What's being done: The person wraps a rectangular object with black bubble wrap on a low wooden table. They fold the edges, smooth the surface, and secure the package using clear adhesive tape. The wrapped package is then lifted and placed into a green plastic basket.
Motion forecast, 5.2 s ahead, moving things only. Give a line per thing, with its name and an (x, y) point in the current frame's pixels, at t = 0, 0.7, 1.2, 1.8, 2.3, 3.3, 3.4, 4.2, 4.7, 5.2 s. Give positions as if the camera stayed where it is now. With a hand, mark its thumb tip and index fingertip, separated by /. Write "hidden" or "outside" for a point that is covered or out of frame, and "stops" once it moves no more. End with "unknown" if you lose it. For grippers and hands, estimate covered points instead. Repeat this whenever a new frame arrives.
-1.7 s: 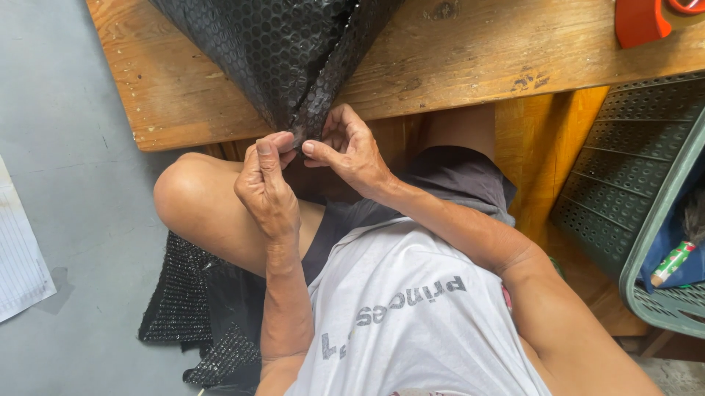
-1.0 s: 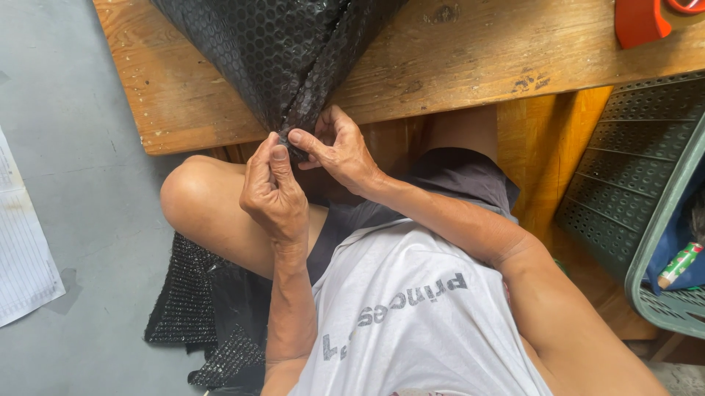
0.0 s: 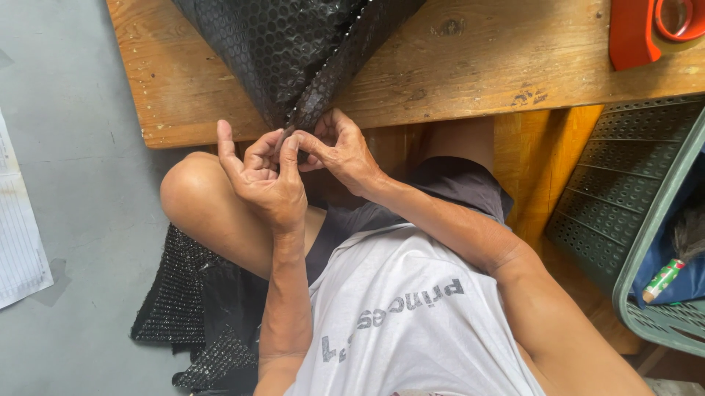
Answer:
black bubble-wrapped package: (291, 46) (284, 23) (287, 19) outside outside outside outside outside stops
left hand: (290, 136)/(220, 126) (284, 145)/(203, 141) (294, 142)/(211, 132) (288, 149)/(226, 139) (281, 141)/(248, 132) (258, 128)/(265, 129) (258, 128)/(263, 130) (252, 113)/(262, 122) (262, 109)/(275, 116) (271, 119)/(273, 123)
right hand: (298, 133)/(314, 132) (281, 117)/(265, 121) (297, 120)/(271, 114) (284, 113)/(262, 121) (272, 117)/(253, 118) (274, 132)/(247, 113) (260, 138)/(260, 99) (282, 131)/(319, 108) (288, 129)/(319, 106) (288, 121)/(346, 68)

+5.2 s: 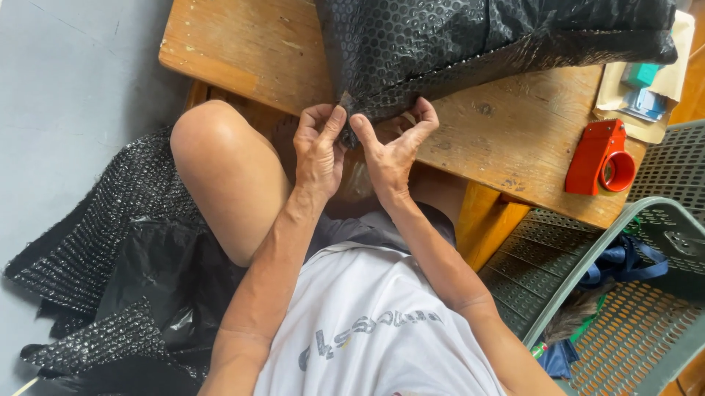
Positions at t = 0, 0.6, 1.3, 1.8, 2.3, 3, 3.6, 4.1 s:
black bubble-wrapped package: (465, 33) (460, 34) (441, 31) (431, 11) (416, 8) outside outside (522, 3)
left hand: (339, 108)/(333, 112) (333, 95)/(334, 110) (352, 137)/(329, 139) (348, 147)/(326, 138) outside outside outside outside
right hand: (356, 118)/(422, 101) (350, 120)/(409, 103) (369, 137)/(396, 120) (476, 118)/(497, 110) (657, 35)/(665, 22) outside outside outside

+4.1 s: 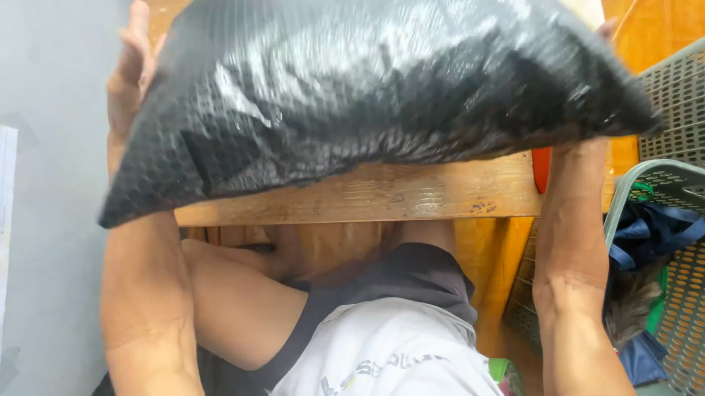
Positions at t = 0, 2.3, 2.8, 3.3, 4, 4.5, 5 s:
black bubble-wrapped package: (374, 88) (328, 110) (447, 140) (569, 319) outside outside outside
left hand: (136, 34)/(149, 28) (207, 48)/(173, 55) unknown
right hand: (576, 71)/(558, 1) (505, 58)/(517, 41) (585, 196)/(565, 180) outside outside outside (593, 390)/outside

